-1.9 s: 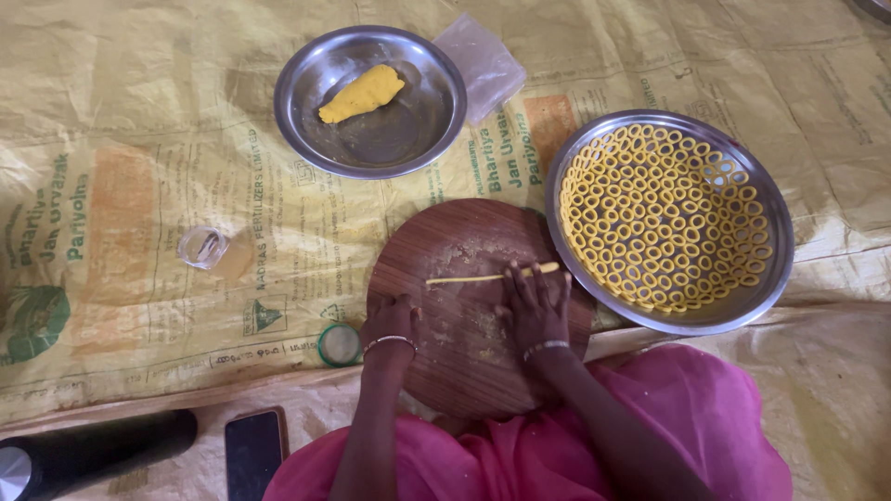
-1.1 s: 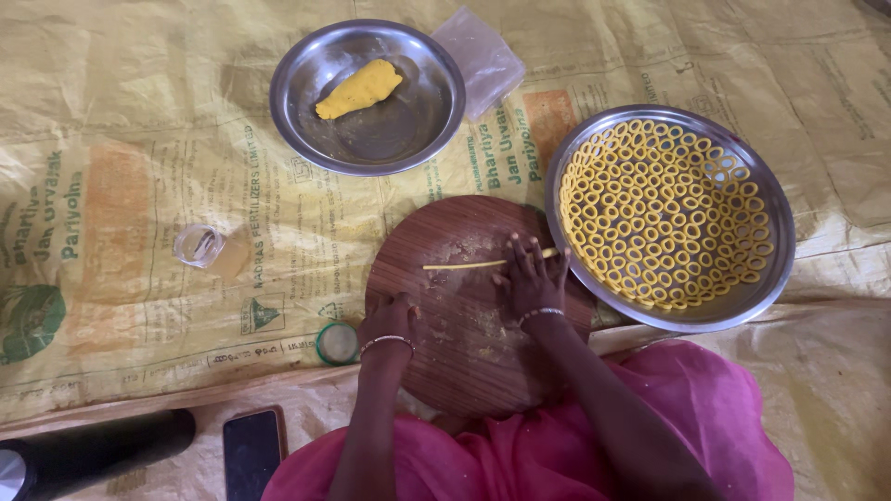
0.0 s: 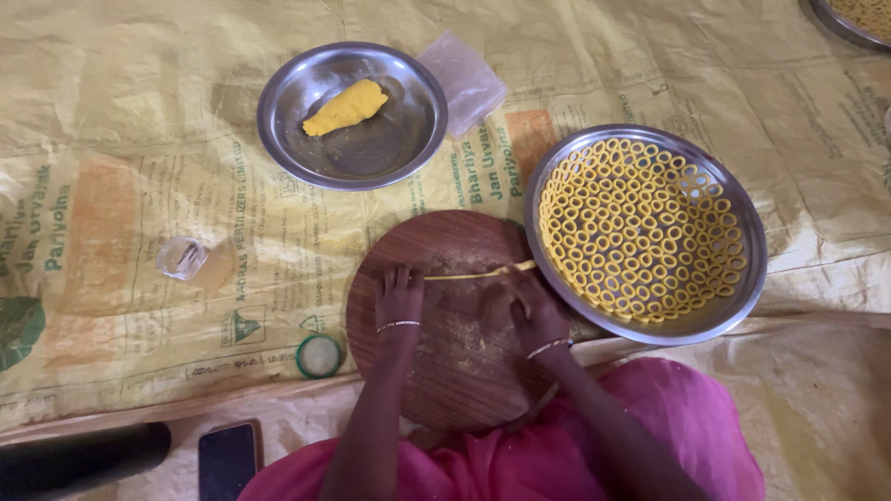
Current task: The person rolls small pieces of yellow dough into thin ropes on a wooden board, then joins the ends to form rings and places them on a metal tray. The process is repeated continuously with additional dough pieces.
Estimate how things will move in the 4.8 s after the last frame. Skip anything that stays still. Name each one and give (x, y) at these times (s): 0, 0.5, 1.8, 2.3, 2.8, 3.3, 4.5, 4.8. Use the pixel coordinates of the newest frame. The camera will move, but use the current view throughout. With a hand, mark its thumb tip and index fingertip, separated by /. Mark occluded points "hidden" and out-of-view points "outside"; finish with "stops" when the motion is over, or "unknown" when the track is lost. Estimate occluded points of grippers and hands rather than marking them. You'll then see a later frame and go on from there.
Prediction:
yellow dough rope: (479, 274) (489, 269) (503, 267) (511, 268) (526, 268) (530, 267) stops
yellow dough ring: hidden hidden hidden (480, 293) (478, 298) (475, 300) (462, 292) (459, 290)
left hand: (415, 287)/(416, 269) (423, 282)/(423, 268) (459, 284)/(468, 290) (466, 288)/(467, 285) (471, 289)/(474, 287) (469, 290)/(472, 288) (454, 295)/(453, 281) (455, 282)/(453, 277)
right hand: (515, 303)/(508, 272) (495, 313)/(483, 294) (478, 319)/(479, 305) (491, 297)/(494, 291) (490, 298)/(491, 283) (487, 302)/(486, 286) (486, 307)/(480, 294) (479, 312)/(476, 299)

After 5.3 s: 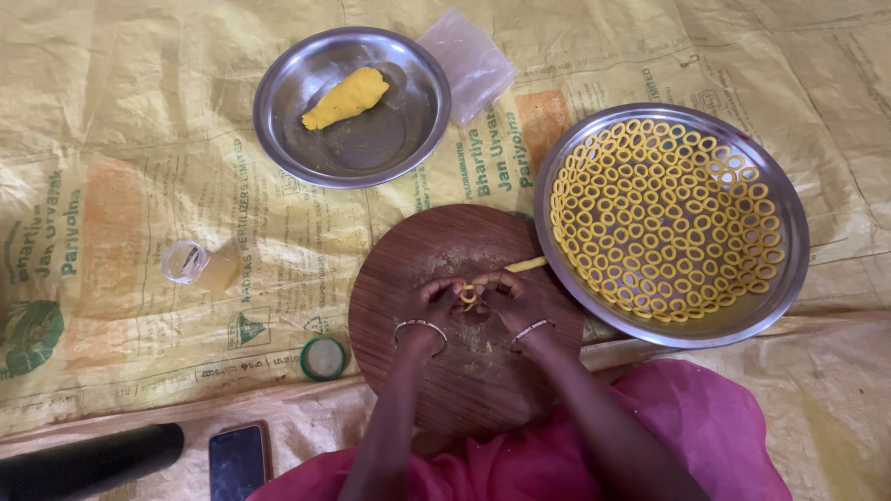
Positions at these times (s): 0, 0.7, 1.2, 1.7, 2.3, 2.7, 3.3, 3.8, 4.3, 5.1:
yellow dough ring: (468, 294) (472, 299) (471, 299) (472, 294) (464, 286) (466, 281) (466, 281) (467, 279) (481, 269) (593, 257)
left hand: (460, 286)/(463, 283) (464, 294)/(463, 279) (460, 290)/(464, 277) (453, 287)/(463, 283) (450, 280)/(456, 273) (458, 279)/(452, 266) (458, 281)/(452, 265) (455, 281)/(452, 265) (465, 287)/(462, 259) (466, 287)/(452, 258)
right hand: (479, 292)/(475, 285) (486, 290)/(477, 287) (487, 289)/(475, 287) (489, 282)/(477, 282) (484, 291)/(470, 287) (481, 287)/(471, 283) (485, 284)/(476, 282) (487, 280)/(477, 279) (492, 273)/(493, 268) (577, 256)/(582, 253)

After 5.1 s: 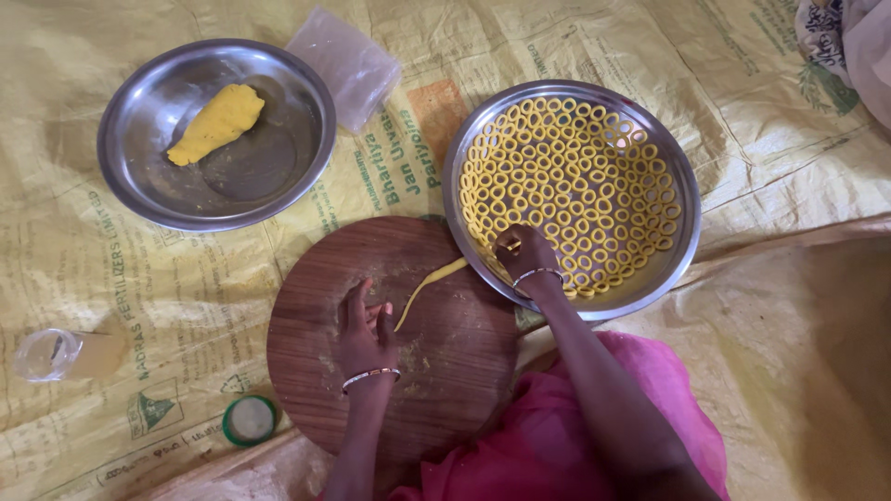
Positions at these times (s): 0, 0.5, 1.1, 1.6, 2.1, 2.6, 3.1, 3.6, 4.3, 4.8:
yellow dough rope: (426, 281) (426, 281) (426, 281) (413, 288) (404, 307) (413, 303) (410, 306) (407, 303) (418, 300) (402, 311)
left hand: (388, 304)/(368, 275) (392, 304)/(373, 277) (393, 308)/(372, 280) (400, 326)/(391, 318) (383, 318)/(377, 313) (381, 318)/(379, 314) (370, 314)/(383, 315) (388, 307)/(388, 300) (393, 308)/(394, 300) (395, 309)/(390, 304)
right hand: (497, 247)/(501, 242) (494, 249)/(491, 246) (498, 249)/(491, 242) (444, 280)/(429, 262) (439, 288)/(425, 278) (400, 342)/(392, 313) (401, 325)/(394, 308) (418, 312)/(409, 309) (414, 311)/(409, 298) (425, 306)/(402, 295)

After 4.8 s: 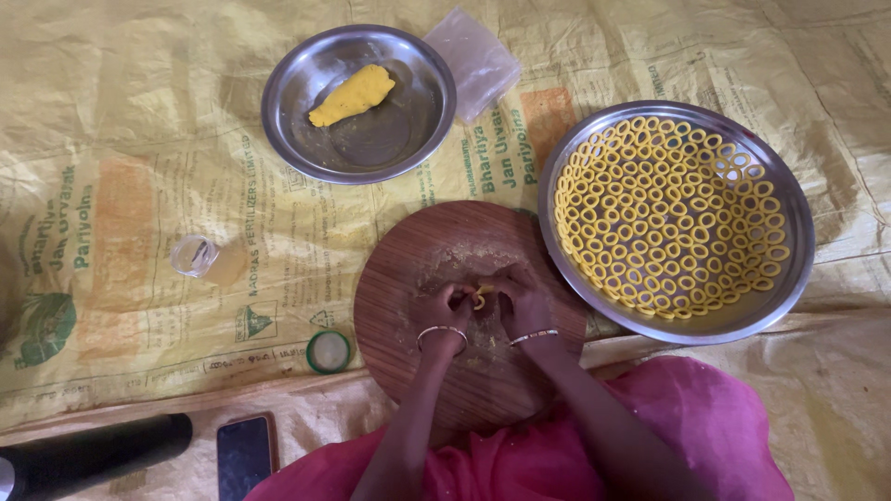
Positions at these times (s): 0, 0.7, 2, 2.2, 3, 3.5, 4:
yellow dough rope: (491, 287) hidden hidden hidden hidden hidden (519, 280)
yellow dough ring: (477, 299) (446, 289) (477, 291) (476, 293) (475, 290) (472, 289) (470, 282)
left hand: (473, 297)/(469, 291) (453, 287)/(448, 282) (469, 286)/(466, 274) (469, 286)/(468, 272) (465, 287)/(466, 279) (467, 285)/(456, 263) (457, 278)/(458, 273)
right hand: (504, 297)/(484, 282) (485, 300)/(481, 288) (493, 283)/(487, 276) (492, 283)/(486, 276) (494, 281)/(487, 276) (488, 284)/(483, 274) (483, 290)/(474, 281)

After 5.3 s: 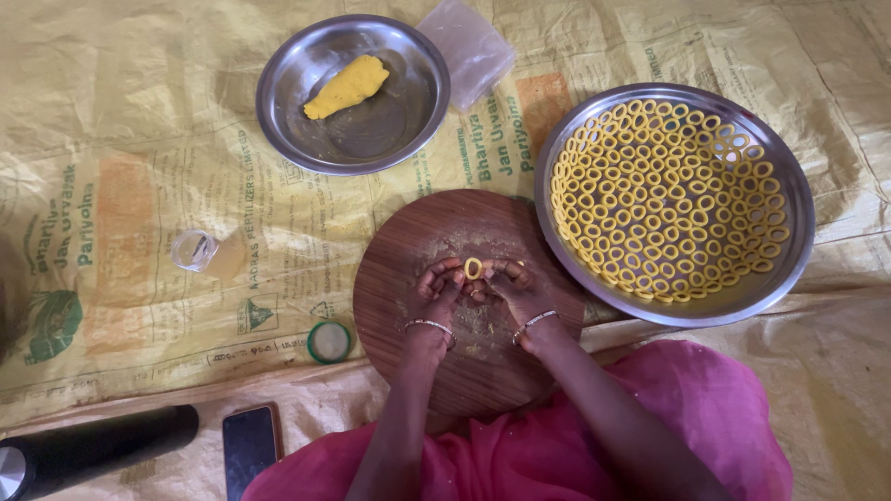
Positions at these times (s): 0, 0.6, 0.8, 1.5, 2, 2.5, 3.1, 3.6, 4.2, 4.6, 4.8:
yellow dough ring: (473, 269) (539, 241) (602, 249) (587, 242) hidden hidden hidden hidden hidden hidden hidden
left hand: (462, 274)/(458, 261) (472, 288)/(463, 266) stops
right hand: (490, 274)/(482, 269) (547, 246)/(545, 239) (590, 246)/(588, 241) (582, 248)/(581, 247) (588, 249)/(582, 242) (597, 263)/(601, 261) (611, 294)/(613, 287) (571, 231)/(573, 228) (578, 215)/(567, 207) stops

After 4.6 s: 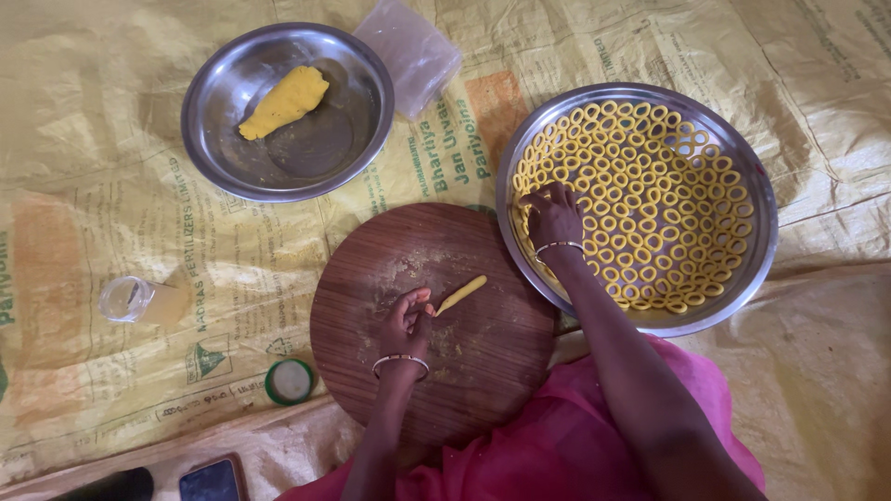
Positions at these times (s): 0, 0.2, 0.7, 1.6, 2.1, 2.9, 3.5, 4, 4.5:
yellow dough rope: (462, 292) (462, 292) (462, 292) (457, 299) (431, 319) (421, 319) stops
left hand: (430, 307)/(425, 290) (431, 307)/(425, 290) (430, 307)/(424, 289) (375, 321)/(371, 297) (361, 310)/(358, 295) (361, 307)/(361, 292) (362, 305)/(363, 290) stops
right hand: (532, 214)/(521, 205) (532, 219)/(519, 210) (530, 217)/(520, 207) (467, 303)/(454, 283) (436, 345)/(427, 313) (417, 369)/(416, 324) (428, 356)/(422, 318) (422, 361)/(408, 325) (415, 366)/(407, 324)

